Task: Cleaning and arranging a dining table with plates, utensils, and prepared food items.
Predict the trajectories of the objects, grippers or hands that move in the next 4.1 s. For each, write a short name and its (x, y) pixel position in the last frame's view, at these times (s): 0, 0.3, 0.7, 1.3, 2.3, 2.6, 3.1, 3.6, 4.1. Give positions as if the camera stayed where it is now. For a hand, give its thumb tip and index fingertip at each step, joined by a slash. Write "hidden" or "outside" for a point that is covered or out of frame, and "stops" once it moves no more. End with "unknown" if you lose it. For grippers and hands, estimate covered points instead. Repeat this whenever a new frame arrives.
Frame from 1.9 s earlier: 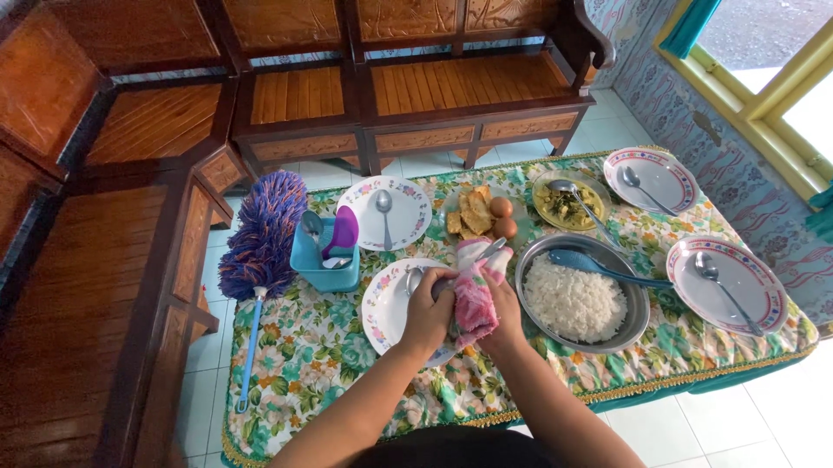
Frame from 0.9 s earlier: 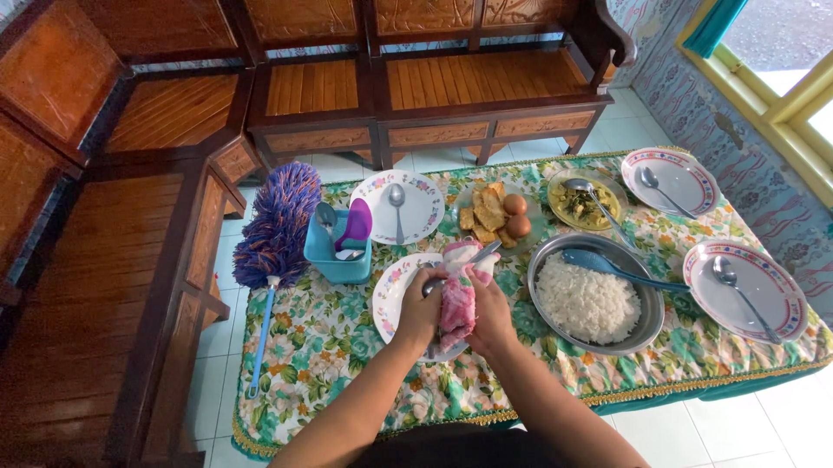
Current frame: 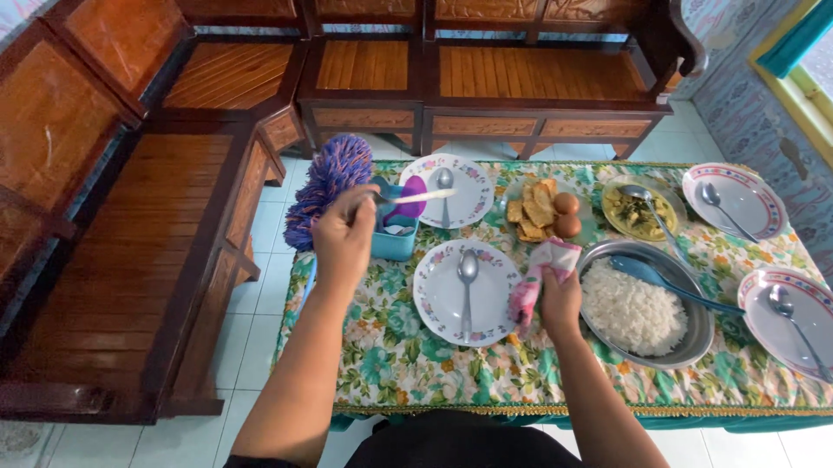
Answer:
metal spoon: (409, 199) (355, 190) (371, 198) (371, 201) hidden hidden (383, 205) stops
pink and white cloth: (539, 274) (530, 285) (523, 289) (522, 292) (528, 294) (529, 293) (545, 253) (538, 257) (531, 252)
purple plastic rice paddle: (411, 200) (411, 200) (411, 200) (411, 200) (419, 190) (415, 176) (487, 205) (510, 246) (506, 254)
left hand: (368, 201)/(373, 197) (334, 179)/(335, 170) (361, 184)/(364, 180) (362, 197)/(358, 199) (422, 203)/(412, 199) (419, 182)/(408, 175) (483, 189)/(483, 192) (517, 228)/(524, 232) (510, 277)/(521, 269)
right hand: (546, 265)/(551, 258) (537, 264)/(544, 256) (534, 274)/(540, 252) (531, 280)/(539, 263) (529, 275)/(539, 263) (533, 274)/(538, 253) (550, 247)/(551, 239) (543, 241)/(544, 231) (529, 249)/(551, 240)

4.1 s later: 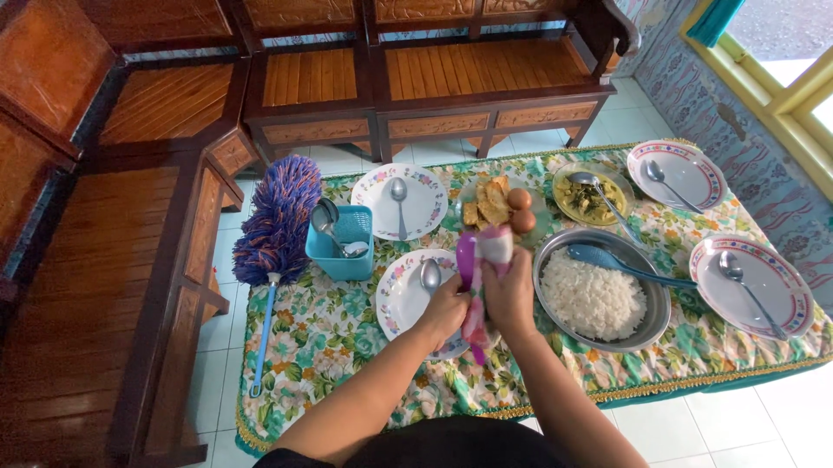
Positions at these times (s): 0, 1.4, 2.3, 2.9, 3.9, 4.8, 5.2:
pink and white cloth: (487, 266) (484, 248) (485, 246) (493, 250) (493, 254) (494, 263) (487, 258)
purple plastic rice paddle: (467, 266) (470, 282) (476, 282) (480, 279) (474, 285) stops
left hand: (471, 293)/(481, 283) (462, 290)/(475, 293) (468, 289)/(481, 294) (472, 291)/(471, 300) (459, 289)/(469, 300) (468, 283)/(484, 294) (465, 277)/(476, 289)
right hand: (484, 263)/(506, 251) (491, 259)/(489, 242) (493, 258)/(488, 244) (505, 258)/(502, 242) (504, 269)/(497, 253) (507, 281)/(496, 267) (500, 282)/(489, 264)

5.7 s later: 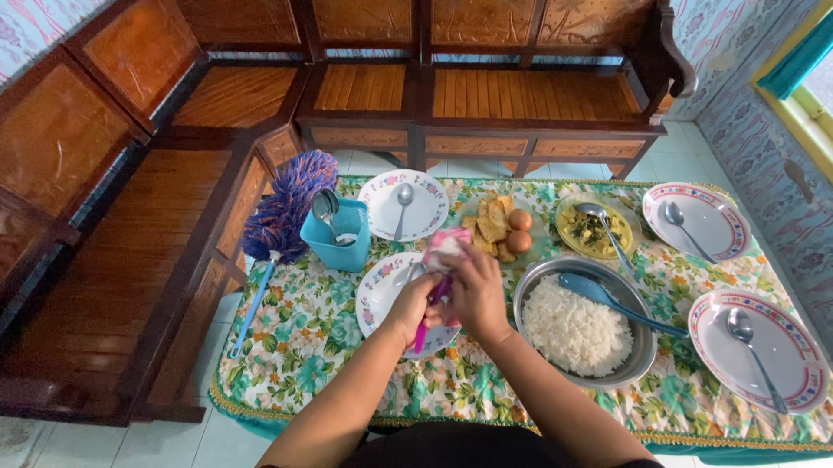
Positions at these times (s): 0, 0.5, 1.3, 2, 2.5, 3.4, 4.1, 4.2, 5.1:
pink and white cloth: (446, 252) (439, 252) (471, 277) (446, 315) (444, 312) (465, 267) (474, 279) (481, 259) (471, 276)
purple plastic rice paddle: (440, 289) (433, 290) (449, 274) (436, 254) (437, 256) (452, 277) (457, 258) (459, 260) (446, 276)
left hand: (436, 275)/(443, 285) (434, 272)/(440, 282) (435, 281)/(445, 288) (428, 292)/(427, 263) (435, 289)/(433, 253) (448, 302)/(448, 268) (444, 278)/(458, 281) (450, 274)/(462, 284) (421, 247)/(470, 260)
right hand: (457, 278)/(446, 261) (451, 276)/(441, 260) (475, 247)/(468, 236) (444, 285)/(435, 270) (445, 276)/(442, 260) (472, 243)/(467, 226) (491, 243)/(480, 231) (491, 236)/(486, 221) (476, 296)/(479, 272)

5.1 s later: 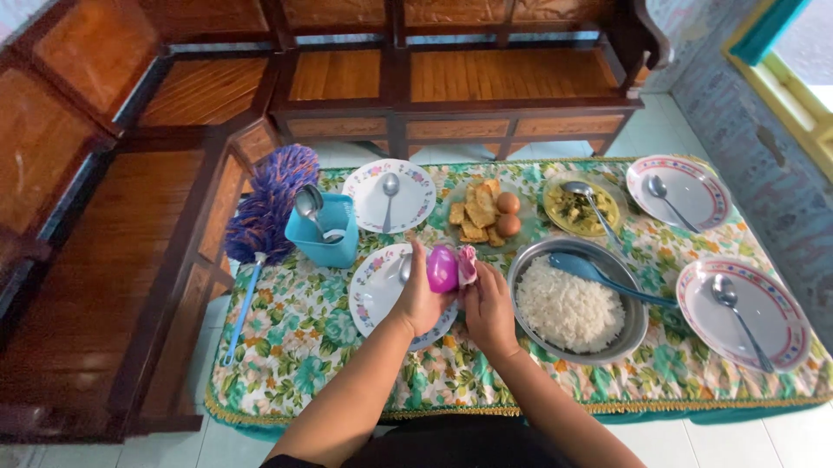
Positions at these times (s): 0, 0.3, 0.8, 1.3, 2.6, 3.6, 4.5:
pink and white cloth: (467, 266) (471, 262) (456, 270) (457, 273) (463, 276) (461, 304) (453, 300)
purple plastic rice paddle: (442, 269) (449, 261) (436, 267) (443, 265) (448, 261) (449, 256) (435, 240)
left hand: (416, 242)/(466, 251) (461, 265)/(464, 267) (444, 265)/(443, 268) (448, 264)/(444, 262) (452, 263)/(446, 254) (451, 270)/(442, 227) (447, 262)/(427, 211)
right hand: (474, 287)/(476, 263) (476, 282)/(480, 256) (463, 280)/(463, 257) (460, 281)/(465, 254) (461, 289)/(470, 259) (474, 283)/(465, 264) (467, 277)/(459, 259)

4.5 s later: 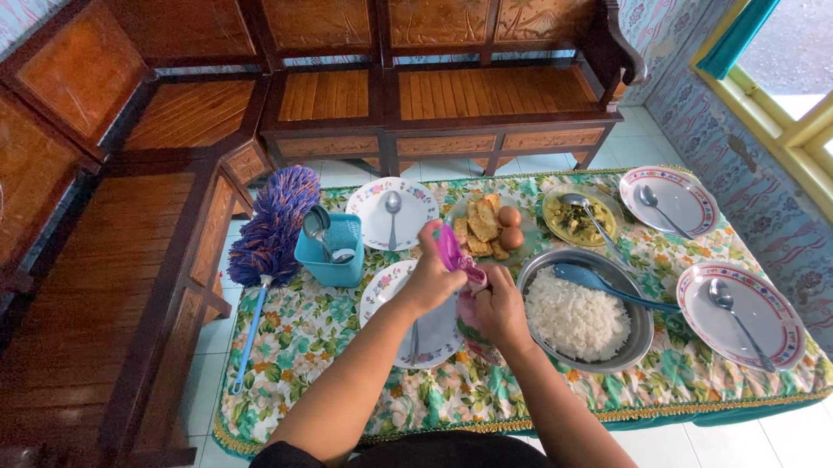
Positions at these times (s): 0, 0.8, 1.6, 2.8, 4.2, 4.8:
pink and white cloth: (472, 309) (465, 278) (465, 282) (445, 300) (456, 296) (447, 311)
left hand: (463, 272)/(441, 223) (439, 257)/(434, 250) (450, 280)/(451, 256) (434, 280)/(435, 257) (443, 284)/(441, 259) (442, 278)/(442, 257)
right hand: (485, 286)/(476, 269) (483, 254)/(488, 232) (471, 258)/(474, 244) (446, 275)/(451, 260) (463, 264)/(467, 250) (456, 267)/(459, 249)

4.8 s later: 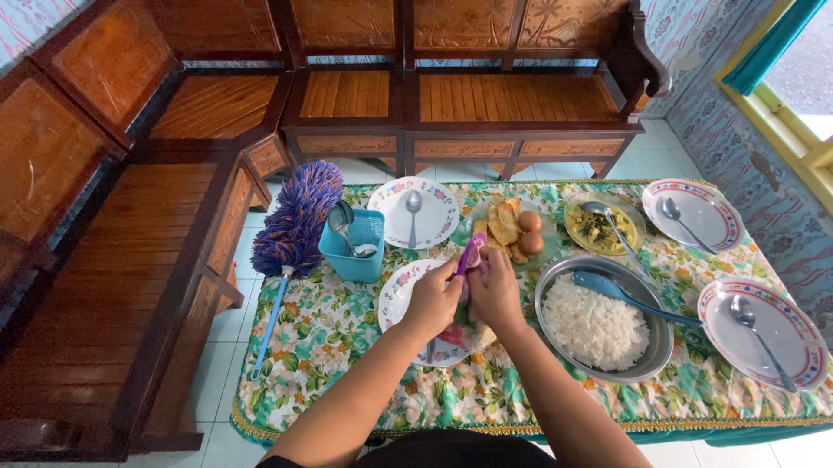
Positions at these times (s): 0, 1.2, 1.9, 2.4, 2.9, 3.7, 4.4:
pink and white cloth: (465, 312) (503, 261) (515, 244) (512, 251) (513, 250) (462, 314) (476, 298)
purple plastic rice paddle: (469, 257) (475, 266) (490, 265) (492, 268) (487, 269) (460, 234) (442, 242)
left hand: (463, 278)/(463, 258) (463, 278)/(480, 274) (475, 276)/(493, 287) (475, 277)/(498, 286) (471, 275)/(490, 290) (460, 244)/(467, 240) (440, 229)/(449, 238)
right hand: (476, 269)/(480, 251) (509, 252)/(517, 231) (522, 235)/(524, 214) (524, 234)/(521, 216) (528, 240)/(523, 220) (478, 275)/(476, 254) (484, 277)/(485, 257)

